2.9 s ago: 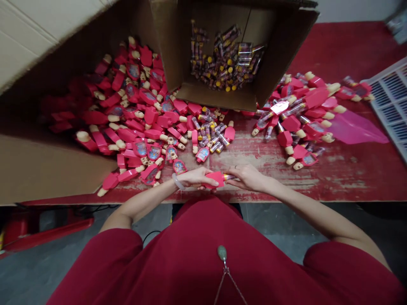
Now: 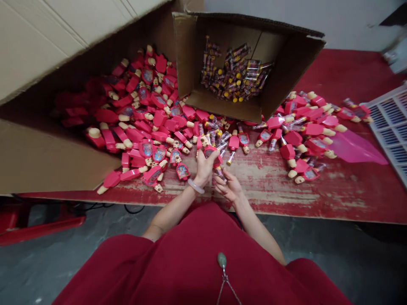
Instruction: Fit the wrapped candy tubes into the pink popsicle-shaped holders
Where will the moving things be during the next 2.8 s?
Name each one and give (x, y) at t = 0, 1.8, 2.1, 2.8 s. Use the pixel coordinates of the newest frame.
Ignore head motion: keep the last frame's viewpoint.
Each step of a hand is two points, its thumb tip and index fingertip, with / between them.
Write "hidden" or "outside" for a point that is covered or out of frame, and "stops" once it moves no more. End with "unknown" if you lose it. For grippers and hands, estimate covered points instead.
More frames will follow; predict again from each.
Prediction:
pink popsicle-shaped holder: (212, 155) (210, 164) stops
wrapped candy tube with yellow cap: (220, 173) (221, 177) stops
left hand: (216, 148)/(210, 150) (206, 149)/(203, 156) unknown
right hand: (222, 167)/(216, 175) (214, 177)/(216, 174) (216, 173)/(212, 183) (217, 169)/(214, 178)

